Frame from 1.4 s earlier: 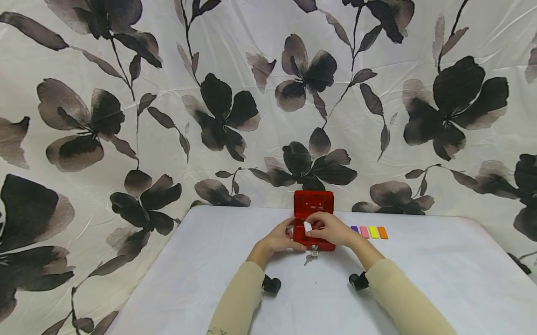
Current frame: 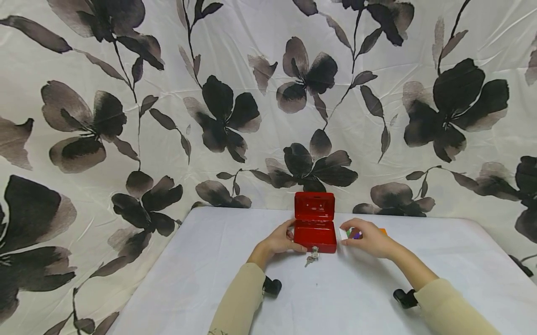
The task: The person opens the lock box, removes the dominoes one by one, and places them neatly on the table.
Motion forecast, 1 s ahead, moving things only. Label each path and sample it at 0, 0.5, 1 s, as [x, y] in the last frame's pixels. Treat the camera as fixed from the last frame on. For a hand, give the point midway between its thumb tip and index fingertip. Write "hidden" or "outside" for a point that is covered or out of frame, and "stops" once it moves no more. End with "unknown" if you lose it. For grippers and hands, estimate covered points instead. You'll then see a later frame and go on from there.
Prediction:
white domino: [342, 234] [372, 232] [393, 230]
right hand: [332, 235] [359, 232] [380, 230]

